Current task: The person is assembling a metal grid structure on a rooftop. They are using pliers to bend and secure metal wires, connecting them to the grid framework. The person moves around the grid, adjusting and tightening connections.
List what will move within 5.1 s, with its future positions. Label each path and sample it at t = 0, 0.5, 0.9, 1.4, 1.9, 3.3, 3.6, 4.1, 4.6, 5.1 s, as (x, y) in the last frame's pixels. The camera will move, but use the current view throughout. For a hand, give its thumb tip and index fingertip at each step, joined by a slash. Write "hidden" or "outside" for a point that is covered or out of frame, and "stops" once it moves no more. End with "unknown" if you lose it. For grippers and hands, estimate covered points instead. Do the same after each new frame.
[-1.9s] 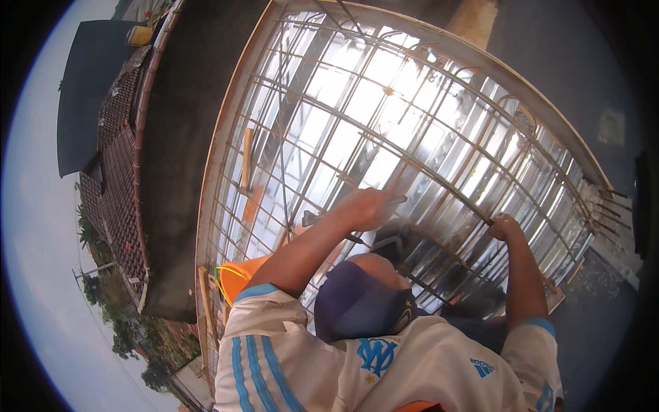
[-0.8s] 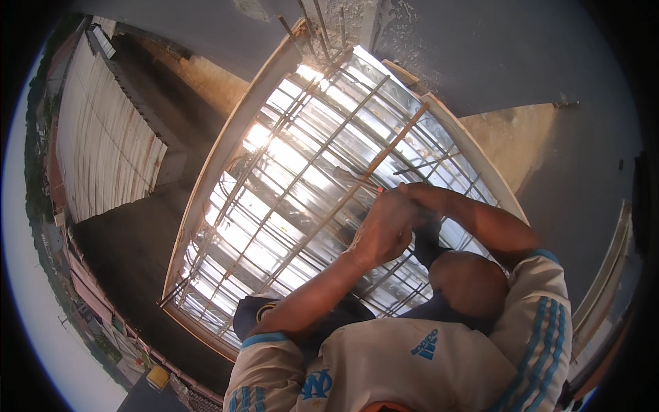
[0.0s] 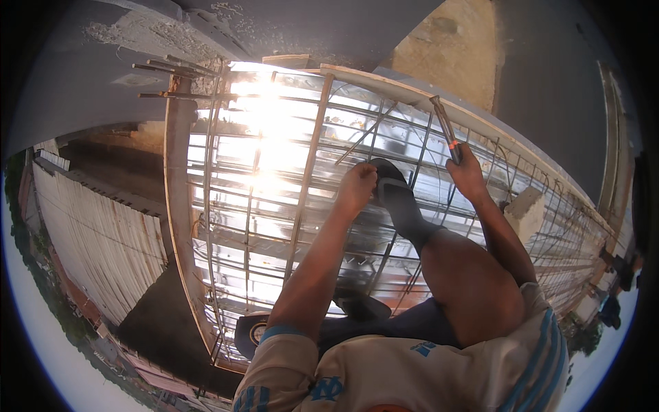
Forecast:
steel pliers with black and orange handles: (448, 134) (451, 197) (452, 193) (447, 188) (457, 180) stops
long rusty rebar rod: (299, 216) (299, 216) (299, 216) (304, 183) (304, 209) stops
thin tie wire: hidden hidden hidden hidden (427, 203) (444, 199) (446, 199) (415, 180) (404, 144) (403, 183)
left hand: (375, 174)/(375, 171) (342, 208)/(343, 201) (346, 200)/(346, 197) (312, 189)/(310, 183) (418, 212)/(412, 206) (322, 125)/(322, 128) (325, 123)/(326, 128) (407, 192)/(402, 191) (410, 167)/(409, 163) (394, 186)/(388, 185)
right hand: (451, 160)/(456, 151) (447, 210)/(465, 200) (424, 209)/(421, 217) (440, 213)/(441, 214) (433, 209)/(434, 205) (464, 201)/(449, 207) (465, 199)/(447, 203) (428, 184)/(420, 175) (437, 135)/(421, 133) (411, 185)/(409, 196)

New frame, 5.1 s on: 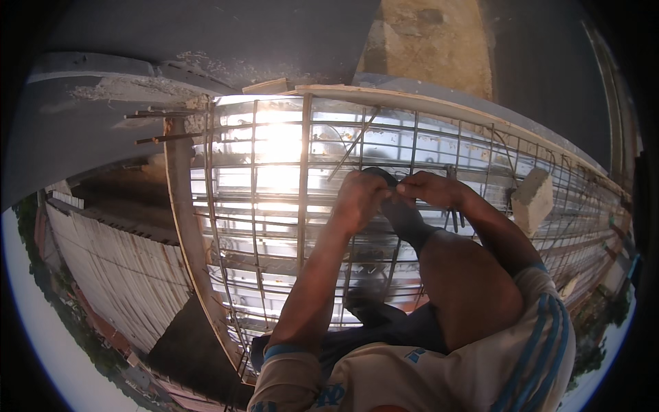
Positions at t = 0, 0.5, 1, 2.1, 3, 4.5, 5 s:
steel pliers with black and orange handles: (453, 206) (453, 206) (453, 206) (453, 206) (453, 206) (398, 139) (547, 323)
thin tie wire: (393, 190) (384, 195) (385, 171) (346, 157) (347, 168) hidden hidden
left hand: (385, 194)/(379, 193) (367, 179)/(352, 175) (395, 175)/(391, 165) (358, 159)/(367, 161) (349, 170)/(353, 173) (306, 214)/(303, 213) (306, 238)/(298, 240)
right hand: (400, 190)/(402, 201) (402, 202)/(399, 214) (399, 169)/(384, 175) (358, 177)/(354, 180) (424, 151)/(430, 140) (426, 158)/(420, 148) (479, 259)/(459, 203)

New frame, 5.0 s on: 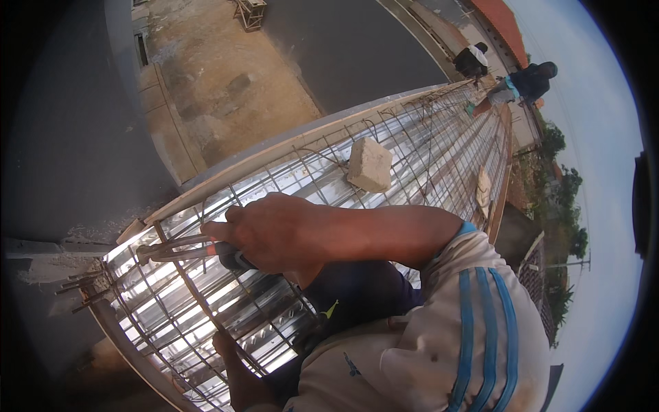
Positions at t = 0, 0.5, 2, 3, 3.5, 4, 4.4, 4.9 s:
steel pliers with black and orange handles: (196, 248) (232, 346) (247, 353) (252, 359) (255, 364) (256, 360) (255, 363) (251, 352)
long rusty rebar rod: (218, 328) (217, 333) (182, 295) (212, 325) (210, 331) (208, 328) (208, 329) (199, 392)
left hand: (226, 329)/(224, 335) (221, 328)/(221, 329) (198, 293)/(189, 284) (214, 317)/(216, 318) (217, 320)/(215, 321) (218, 321)/(216, 320) (218, 321)/(215, 319) (164, 349)/(165, 346)
right hand: (247, 249)/(210, 232) (274, 330)/(245, 320) (284, 334)/(262, 327) (287, 343)/(266, 335) (291, 348)/(265, 342) (294, 346)/(267, 339) (290, 345)/(263, 340) (273, 329)/(267, 321)

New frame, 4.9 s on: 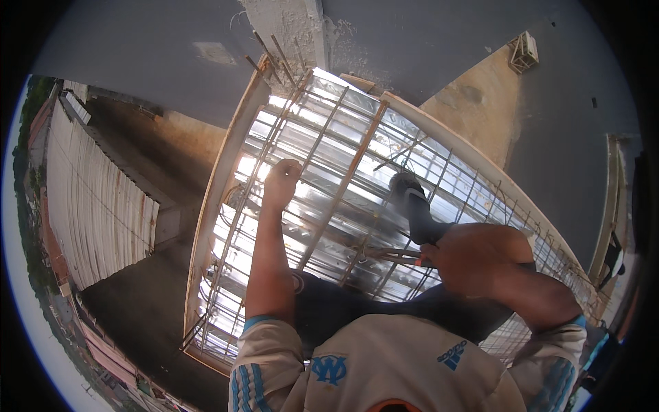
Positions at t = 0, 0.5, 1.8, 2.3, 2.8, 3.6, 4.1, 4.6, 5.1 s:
steel pliers with black and orange handles: (402, 255) (333, 183) (368, 202) stops
long rusty rebar rod: (319, 232) (319, 232) (321, 229) (339, 215) (335, 217) (324, 246) (323, 238) (319, 236) (311, 240)
left hand: (295, 167)/(294, 167) outside (355, 142)/(350, 126) (373, 143)/(377, 123) (373, 144)/(369, 130) (339, 202)/(336, 198) (338, 198)/(332, 200) (333, 202)/(326, 201) (325, 204)/(317, 204)
right hand: (445, 262)/(440, 253) (367, 172)/(360, 160) (398, 130)/(398, 132) (393, 125)/(394, 129) (408, 138)/(409, 139) (405, 125)/(406, 123) (398, 124)/(400, 124) (400, 132)/(398, 130) (399, 130)/(401, 130)

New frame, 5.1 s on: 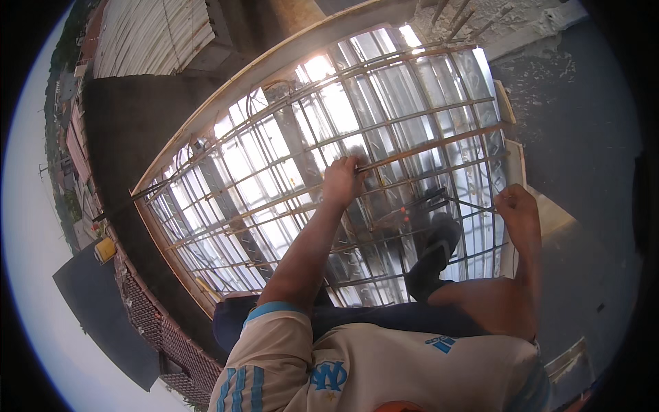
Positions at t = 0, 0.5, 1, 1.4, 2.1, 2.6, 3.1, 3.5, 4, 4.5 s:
long rusty rebar rod: (319, 185) (300, 193) (302, 191) (311, 185) (307, 165) (294, 168) (287, 165) (291, 159) (302, 154) (326, 146)
left hand: (363, 173)/(356, 166) (363, 177)/(362, 175) (366, 177)/(368, 176) (356, 174)/(358, 167) (341, 156)/(332, 144) (340, 152)/(339, 150) (339, 145)/(341, 143) (338, 146)/(333, 139) (339, 149)/(336, 138) (405, 154)/(398, 154)
right hand: (499, 197)/(499, 197) (462, 145)/(461, 137) (470, 145)/(470, 139) (458, 143)/(460, 137) (453, 126)/(453, 126) (453, 121)/(458, 118) (459, 114)/(463, 110) (455, 116)/(460, 112) (426, 159)/(435, 165) (424, 194)/(429, 196)

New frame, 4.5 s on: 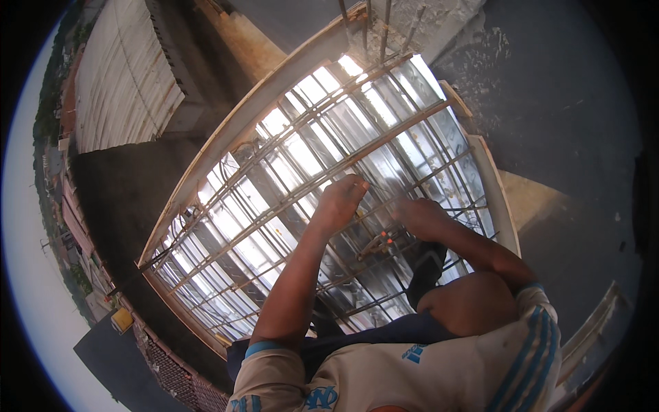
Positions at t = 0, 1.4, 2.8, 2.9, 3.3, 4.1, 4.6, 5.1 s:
long rusty rebar rod: (293, 198) (311, 184) (300, 189) stops
thin tie wire: (371, 191) (411, 130) (421, 127) (419, 128) (417, 125) (421, 122) hidden hidden
left hand: (364, 185)/(360, 186) (400, 117)/(392, 110) (412, 122)/(416, 116) (413, 119)/(411, 117) (406, 113)/(404, 117) (414, 122)/(414, 111) (432, 124)/(423, 123) (472, 121)/(466, 117)
right hand: (395, 214)/(402, 214) (439, 134)/(434, 130) (426, 127)/(426, 131) (426, 129)/(425, 130) (431, 125)/(428, 128) (421, 129)/(419, 127) (432, 116)/(431, 113) (434, 120)/(434, 128)

